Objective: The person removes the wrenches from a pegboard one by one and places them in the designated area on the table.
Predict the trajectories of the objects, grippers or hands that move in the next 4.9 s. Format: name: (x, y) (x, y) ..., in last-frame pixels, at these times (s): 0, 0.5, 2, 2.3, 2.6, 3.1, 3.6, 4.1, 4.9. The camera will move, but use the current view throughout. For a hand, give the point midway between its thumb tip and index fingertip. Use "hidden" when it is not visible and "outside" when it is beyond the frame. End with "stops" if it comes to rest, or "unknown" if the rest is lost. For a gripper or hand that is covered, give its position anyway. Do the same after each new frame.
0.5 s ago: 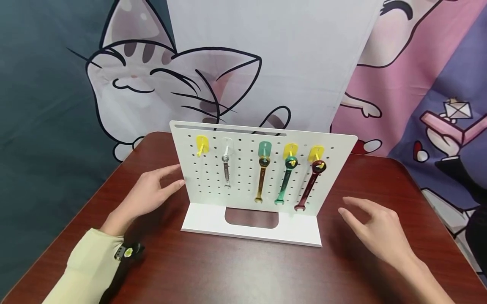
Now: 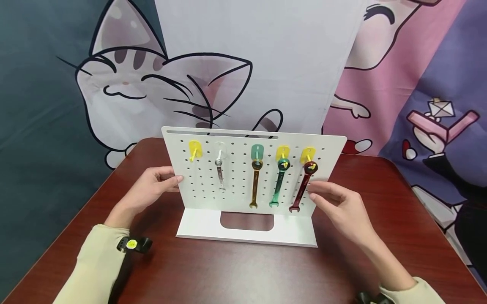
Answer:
red combination wrench: (303, 187) (303, 187) (306, 196) (307, 196) (308, 199) (310, 204) (322, 201) (335, 201) (346, 203)
right hand: (310, 192) (305, 191) (303, 195) (304, 196) (305, 198) (307, 203) (318, 197) (331, 198) (344, 196)

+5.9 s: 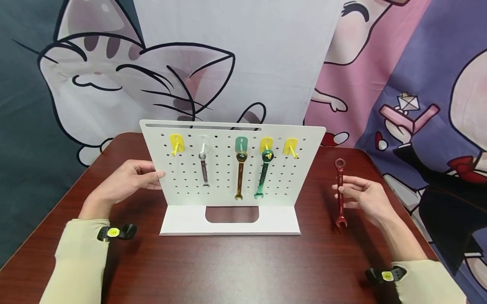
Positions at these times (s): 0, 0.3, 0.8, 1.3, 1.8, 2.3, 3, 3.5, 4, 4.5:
red combination wrench: (341, 193) (344, 193) (347, 194) (350, 196) (352, 196) (355, 199) (358, 200) (363, 201) (366, 202) (367, 202)
right hand: (339, 183) (342, 183) (344, 185) (347, 185) (349, 187) (349, 190) (353, 192) (357, 192) (360, 194) (362, 196)

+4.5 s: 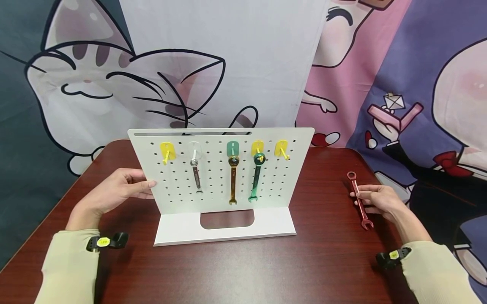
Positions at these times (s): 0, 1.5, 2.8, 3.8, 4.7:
right hand: (355, 194) (354, 194) (362, 189) (343, 177) (323, 180)

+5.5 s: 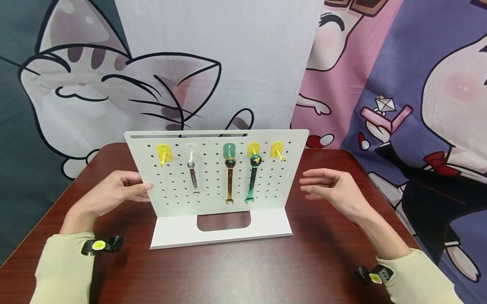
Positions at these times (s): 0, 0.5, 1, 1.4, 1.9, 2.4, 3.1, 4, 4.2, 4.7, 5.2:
green combination wrench: (253, 179) (253, 179) (253, 179) (253, 179) (253, 179) (253, 179) (253, 179) (254, 187) (255, 189) (256, 192) (257, 195)
right hand: (305, 183) (292, 184) (282, 184) (274, 185) (266, 185) (260, 185) (254, 184) (251, 189) (251, 189) stops

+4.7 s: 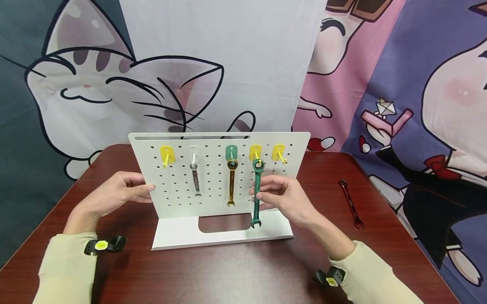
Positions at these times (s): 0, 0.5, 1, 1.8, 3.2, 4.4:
green combination wrench: (257, 193) (258, 197) (260, 198) (272, 199) (305, 210) (320, 208)
right hand: (253, 193) (255, 195) (255, 194) (268, 197) (300, 205) (316, 200)

